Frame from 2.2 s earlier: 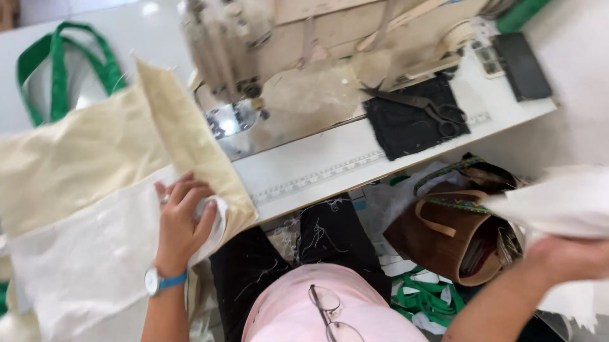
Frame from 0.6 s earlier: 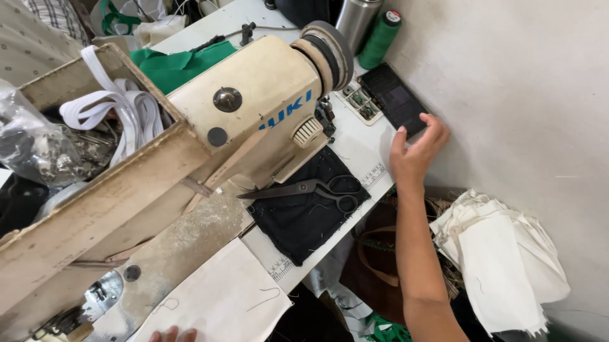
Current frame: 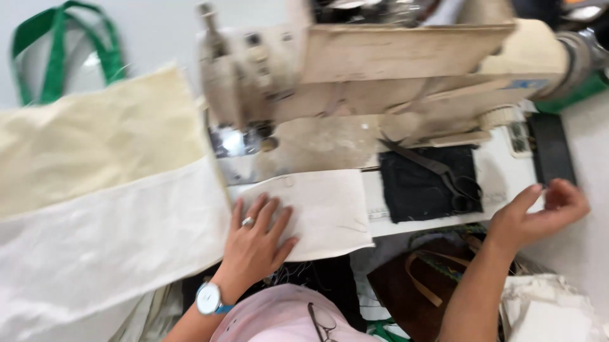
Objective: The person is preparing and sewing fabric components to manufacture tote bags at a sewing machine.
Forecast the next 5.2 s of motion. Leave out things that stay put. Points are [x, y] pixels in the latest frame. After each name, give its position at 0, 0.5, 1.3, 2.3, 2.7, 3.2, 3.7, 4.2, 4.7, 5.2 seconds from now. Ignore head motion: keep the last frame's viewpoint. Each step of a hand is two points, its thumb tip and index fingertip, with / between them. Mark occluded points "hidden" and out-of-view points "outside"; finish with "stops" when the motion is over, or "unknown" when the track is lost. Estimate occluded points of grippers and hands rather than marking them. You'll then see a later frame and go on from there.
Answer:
cream and white tote bag with green handles: [105, 190] [105, 190] [86, 200] [87, 190] [113, 189] [104, 191] [112, 186] [119, 175] [115, 174] [133, 178]
white fabric pocket panel: [304, 214] [297, 216] [290, 211] [211, 203] [202, 209] [190, 214] [204, 212] [187, 225] [229, 187] hidden
left hand: [297, 235]/[292, 207] [228, 239]/[217, 227] [193, 288]/[166, 236] [120, 259]/[115, 238] [145, 237]/[143, 220] [118, 238]/[121, 221] [118, 242]/[129, 220] [127, 243]/[130, 221] [167, 254]/[179, 239] [196, 264]/[196, 249]
right hand: [533, 187]/[553, 184] [285, 193]/[289, 175] [281, 234]/[286, 238] [192, 236]/[184, 214] [172, 278]/[166, 248] [221, 253]/[234, 219] [250, 213]/[259, 219] [204, 281]/[193, 254] [202, 279]/[195, 243] [214, 260]/[202, 241]

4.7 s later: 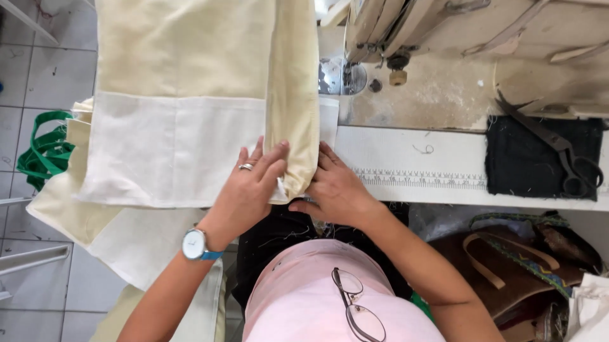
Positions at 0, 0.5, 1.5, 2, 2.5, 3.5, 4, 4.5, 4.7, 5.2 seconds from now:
cream and white tote bag with green handles: [200, 98] [217, 104] [219, 103] [219, 99] [223, 94] [239, 79] stops
left hand: [267, 176]/[283, 164] [288, 192]/[293, 177] [318, 193]/[294, 169] [312, 158]/[302, 132] [311, 104]/[324, 97] [348, 99]/[343, 61] [349, 94]/[343, 59] [349, 103]/[337, 59] [350, 103]/[336, 61] [351, 191]/[361, 152]
right hand: [288, 208]/[285, 174] [305, 192]/[295, 172] [335, 201]/[327, 188] [335, 200]/[332, 194] [330, 198]/[333, 195] [353, 175]/[354, 167] [588, 103]/[583, 97] [565, 116]/[563, 109] [547, 118]/[591, 99] [488, 152]/[489, 148]

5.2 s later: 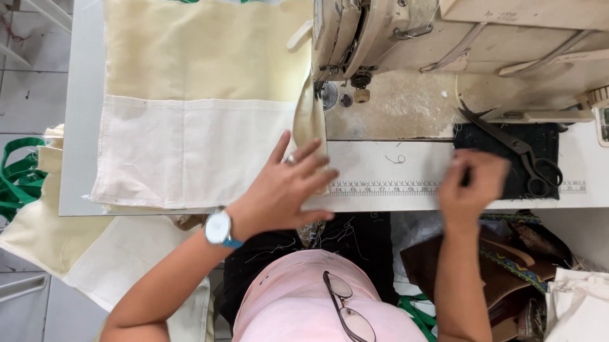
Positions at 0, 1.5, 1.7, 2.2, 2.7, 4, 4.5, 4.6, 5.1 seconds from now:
cream and white tote bag with green handles: [209, 100] [207, 92] [206, 84] [204, 51] [203, 33] [199, 20] [182, 17] [158, 17] [129, 78]
left hand: [326, 205]/[333, 166] [299, 201]/[311, 185] [301, 187]/[309, 174] [303, 150]/[310, 133] [303, 130]/[302, 117] [305, 121]/[302, 104] [294, 107]/[292, 90] [279, 94]/[274, 78] [260, 133]/[257, 123]
right hand: [453, 160]/[454, 156] [330, 185]/[317, 176] [330, 176]/[317, 167] [331, 138]/[316, 131] [441, 118]/[431, 110] [598, 117]/[584, 112] unknown

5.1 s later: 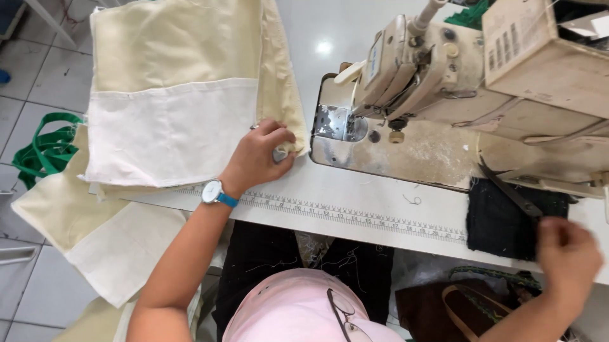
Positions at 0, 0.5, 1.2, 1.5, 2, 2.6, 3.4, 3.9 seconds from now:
cream and white tote bag with green handles: [190, 85] [187, 91] [194, 90] [196, 87] [194, 86] [172, 95] [101, 69] [135, 77]
white fabric pocket panel: hidden hidden hidden hidden hidden hidden [100, 99] [133, 108]
large black scissors: [528, 207] [528, 214] [323, 204] [318, 202] [319, 201] [420, 220] [504, 208] [504, 208]
left hand: [292, 154]/[291, 144] [293, 154]/[287, 147] [295, 156]/[292, 145] [296, 155]/[292, 145] [296, 155]/[292, 147] [221, 134]/[221, 128] [71, 160]/[82, 148] [110, 154]/[114, 134]
right hand: [561, 224]/[561, 221] [536, 255]/[547, 246] [341, 224]/[329, 243] [331, 218]/[319, 235] [335, 215]/[320, 232] [422, 265]/[419, 257] [382, 131]/[392, 139] [353, 136]/[357, 130]

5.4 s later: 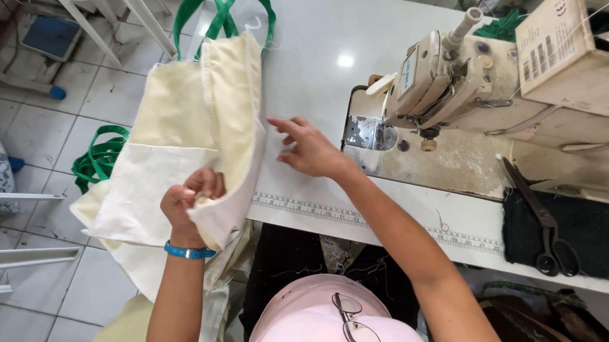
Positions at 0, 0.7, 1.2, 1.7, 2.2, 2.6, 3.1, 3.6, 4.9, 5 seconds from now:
cream and white tote bag with green handles: [186, 147] [234, 164] [242, 161] [247, 160] [263, 171] [263, 172] [265, 170] [259, 170] [262, 164] [263, 163]
white fabric pocket panel: [228, 211] [354, 232] [373, 235] [398, 222] [413, 251] [402, 258] [313, 239] [309, 241] [305, 233] [303, 231]
left hand: [188, 195]/[206, 192] [300, 189]/[307, 159] [319, 188]/[332, 174] [342, 184]/[348, 150] [355, 195]/[362, 160] [361, 199]/[368, 169] [356, 186]/[361, 188] [341, 185]/[347, 182] [339, 176]/[343, 180] [347, 182]/[344, 182]
right hand: [281, 156]/[276, 130] [368, 211]/[379, 207] [398, 200]/[402, 184] [370, 216]/[365, 194] [419, 220]/[423, 221] [393, 218]/[379, 207] [362, 216]/[366, 209] [350, 220]/[352, 202] [349, 221]/[350, 190] [349, 221]/[350, 190]

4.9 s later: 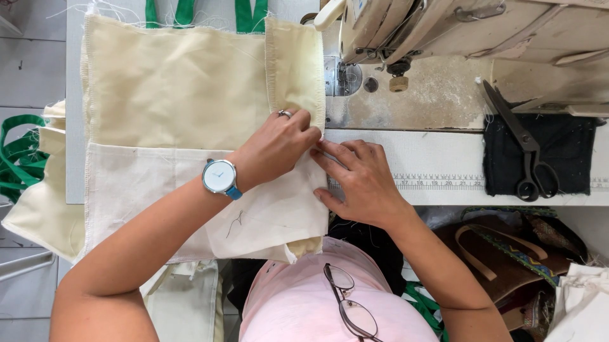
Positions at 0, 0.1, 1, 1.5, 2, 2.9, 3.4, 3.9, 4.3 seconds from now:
cream and white tote bag with green handles: [202, 144] [202, 143] [221, 85] [220, 79] [223, 77] [226, 78] [221, 83] [221, 83] [231, 84]
white fabric pocket panel: [274, 209] [272, 209] [303, 149] [302, 145] [300, 143] [301, 143] [291, 136] [291, 136] [292, 126]
left hand: [301, 138]/[306, 142] [311, 145]/[308, 144] [329, 100]/[329, 91] [325, 92]/[330, 84] [321, 92]/[331, 82] [323, 93]/[332, 83] [287, 271]/[270, 282] unknown
right hand: [319, 190]/[314, 156] [319, 191]/[314, 156] [341, 133]/[340, 97] [377, 64]/[374, 58] [385, 77]/[383, 77] [555, 118]/[578, 101] [538, 129]/[580, 111] [501, 148]/[513, 135] [347, 184]/[344, 181]

